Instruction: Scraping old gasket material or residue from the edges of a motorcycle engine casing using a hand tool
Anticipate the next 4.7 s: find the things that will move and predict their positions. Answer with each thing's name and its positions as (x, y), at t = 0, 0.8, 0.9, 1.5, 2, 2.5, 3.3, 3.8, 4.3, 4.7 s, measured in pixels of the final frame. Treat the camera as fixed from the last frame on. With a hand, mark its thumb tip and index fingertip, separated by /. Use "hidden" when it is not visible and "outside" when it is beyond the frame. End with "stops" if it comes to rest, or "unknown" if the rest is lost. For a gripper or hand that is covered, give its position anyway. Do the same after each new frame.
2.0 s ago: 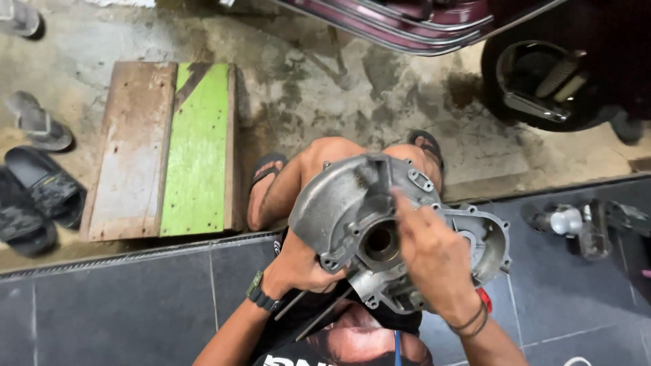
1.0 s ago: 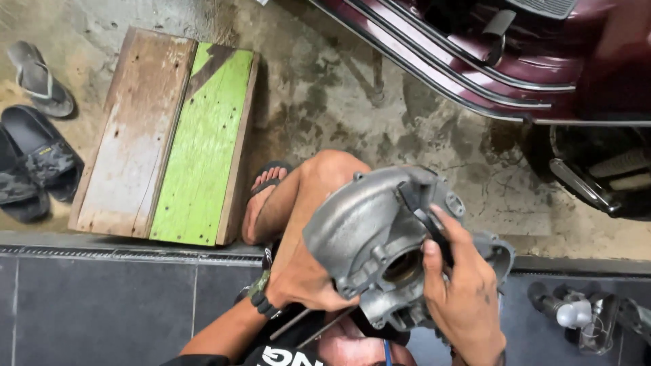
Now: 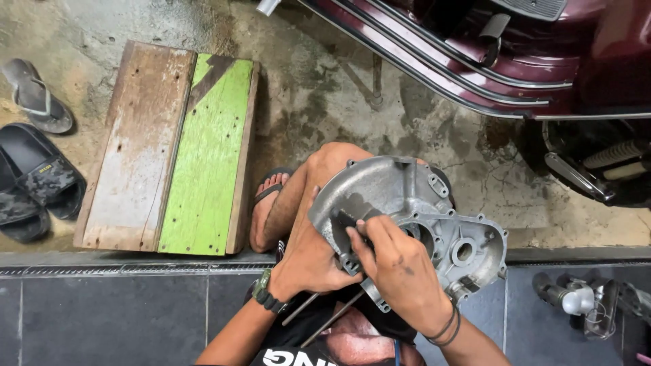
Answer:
grey metal engine casing: (404, 230) (406, 236) (406, 227) (406, 225) (405, 238) (408, 237) (407, 242) (405, 248) (408, 244) (408, 242)
small dark scraping tool: (350, 222) (415, 196) (354, 215) (352, 211) (408, 189) (386, 200) (351, 217) (403, 185) (403, 181) (403, 177)
left hand: (358, 262)/(355, 211) (362, 263)/(353, 210) (359, 260)/(354, 206) (361, 259)/(352, 205) (366, 265)/(349, 218) (357, 265)/(352, 202) (361, 274)/(347, 240) (361, 273)/(348, 224) (367, 272)/(351, 231) (361, 269)/(352, 212)
right hand: (355, 235)/(364, 231) (390, 208)/(398, 218) (362, 230)/(371, 236) (358, 226)/(364, 232) (385, 197)/(394, 207) (367, 216)/(375, 215) (358, 230)/(363, 231) (385, 205)/(388, 202) (368, 219)/(374, 219) (385, 195)/(394, 198)

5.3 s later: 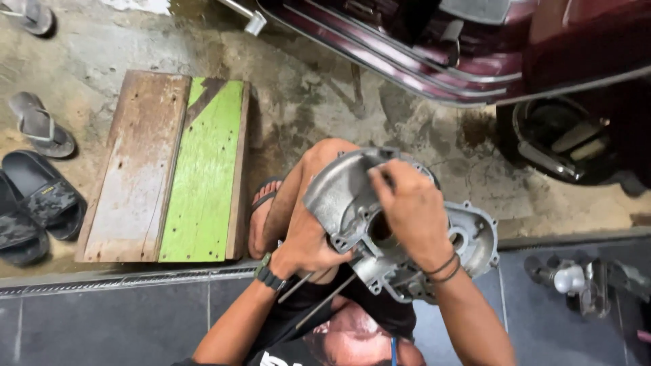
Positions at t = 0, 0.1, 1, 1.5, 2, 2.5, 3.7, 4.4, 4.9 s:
grey metal engine casing: (394, 222) (396, 219) (397, 221) (398, 220) (397, 224) (397, 221) (391, 223) (426, 245) (471, 272)
small dark scraping tool: (382, 171) hidden hidden hidden hidden hidden hidden (403, 202) (438, 233)
left hand: (361, 250)/(338, 220) (361, 251)/(339, 223) (358, 249)/(343, 209) (364, 249)/(341, 219) (358, 252)/(342, 222) (352, 251)/(344, 193) (342, 252)/(337, 216) (374, 280)/(379, 248) (410, 283)/(424, 259)
right hand: (367, 184)/(373, 186) (358, 202)/(362, 204) (361, 191)/(366, 192) (357, 188)/(363, 191) (345, 211)/(351, 216) (373, 185)/(381, 185) (347, 242)/(333, 223) (403, 228)/(407, 219) (447, 250)/(444, 242)

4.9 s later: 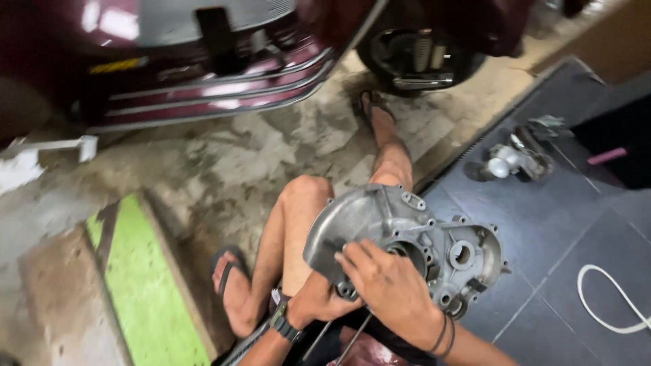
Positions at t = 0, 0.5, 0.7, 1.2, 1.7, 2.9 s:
grey metal engine casing: (401, 247) (427, 261) (423, 268) (454, 280) (455, 280) (434, 276)
small dark scraping tool: (340, 247) (408, 221) hidden hidden hidden hidden
left hand: (358, 294)/(356, 264) (375, 299)/(375, 278) (377, 300)/(380, 277) (404, 297)/(409, 277) (403, 302)/(406, 286) (384, 298)/(385, 278)
right hand: (356, 257)/(350, 251) (400, 240)/(405, 237) (409, 243)/(415, 244) (441, 257)/(441, 249) (431, 258)/(438, 260) (425, 262)/(422, 251)

